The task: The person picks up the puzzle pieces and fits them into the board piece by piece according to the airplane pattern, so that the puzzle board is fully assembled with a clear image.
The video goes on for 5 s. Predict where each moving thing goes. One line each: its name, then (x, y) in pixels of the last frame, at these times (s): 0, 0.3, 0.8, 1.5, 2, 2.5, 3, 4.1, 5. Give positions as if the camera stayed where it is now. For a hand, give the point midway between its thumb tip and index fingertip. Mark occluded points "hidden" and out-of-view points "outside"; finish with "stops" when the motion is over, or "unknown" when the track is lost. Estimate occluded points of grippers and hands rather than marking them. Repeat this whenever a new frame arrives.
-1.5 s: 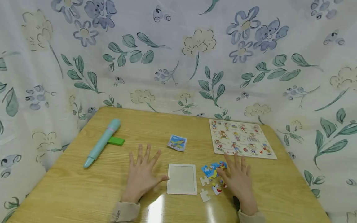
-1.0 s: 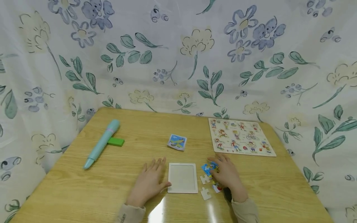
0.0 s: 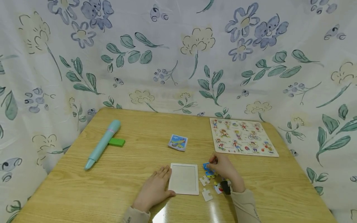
blue sky corner puzzle piece: (206, 166) (202, 163) (179, 168) (174, 170) stops
blue puzzle piece with cloud: (215, 165) (215, 165) (215, 165) (215, 165) (215, 165) (216, 164) (215, 166) (181, 168) (180, 168)
right hand: (205, 165) (199, 160) (176, 165) (173, 167) (180, 162) (211, 165) (210, 167) (181, 166) (180, 168)

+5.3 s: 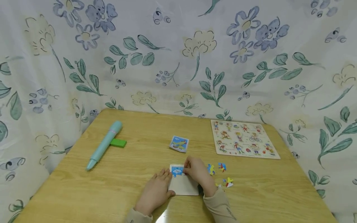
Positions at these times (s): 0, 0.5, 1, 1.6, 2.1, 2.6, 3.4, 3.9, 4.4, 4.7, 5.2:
blue puzzle piece with red airplane tail: (222, 167) (222, 167) (222, 167) (222, 167) (222, 167) (223, 166) (207, 165) (190, 173) stops
right hand: (180, 170) (177, 172) (177, 175) (175, 174) (181, 169) (217, 167) (204, 161) (186, 169) (185, 170) (185, 171) (198, 169)

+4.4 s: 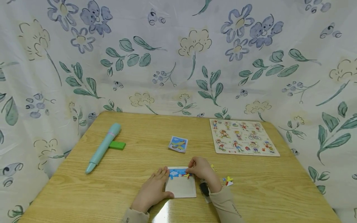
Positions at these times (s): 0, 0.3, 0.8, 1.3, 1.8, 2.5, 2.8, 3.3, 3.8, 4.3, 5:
blue and yellow edge puzzle piece: hidden hidden (207, 174) (210, 169) (213, 166) (191, 169) (173, 178) (172, 180) stops
right hand: (184, 170) (184, 171) (197, 168) (205, 170) (209, 166) (189, 167) (172, 175) (170, 179) (169, 180) (186, 166) (205, 174)

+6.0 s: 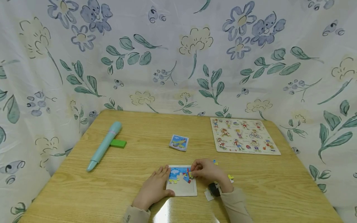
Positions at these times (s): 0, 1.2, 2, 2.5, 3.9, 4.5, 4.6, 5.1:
pale-backed blue edge puzzle piece: (187, 178) (185, 181) (183, 180) (193, 171) (190, 179) stops
right hand: (188, 172) (183, 178) (175, 184) (184, 170) (185, 178) (210, 162) (212, 164) (211, 165)

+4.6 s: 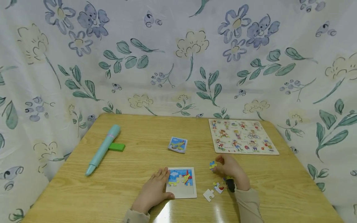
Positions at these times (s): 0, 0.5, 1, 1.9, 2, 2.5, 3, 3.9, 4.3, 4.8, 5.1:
yellow and blue airplane body puzzle piece: (213, 165) (212, 165) (207, 165) (181, 182) stops
pale-backed puzzle piece with yellow wing: (209, 195) (209, 195) (209, 195) (209, 195) (209, 195) (209, 195) (209, 195) (209, 195) (207, 196) (209, 182) (206, 176)
right hand: (210, 165) (210, 167) (205, 162) (179, 178) (180, 178) (178, 179) (178, 179) (206, 170) (205, 190) (208, 181) (205, 176)

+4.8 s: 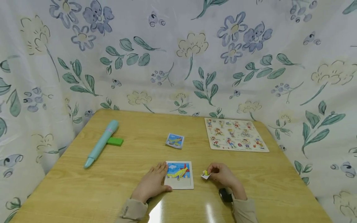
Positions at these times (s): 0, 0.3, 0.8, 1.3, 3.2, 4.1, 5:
pale-backed puzzle piece with yellow wing: (206, 175) (203, 170) (197, 165) (188, 177) (186, 182) stops
right hand: (205, 175) (202, 171) (196, 165) (184, 173) (198, 167) (205, 172) (202, 171)

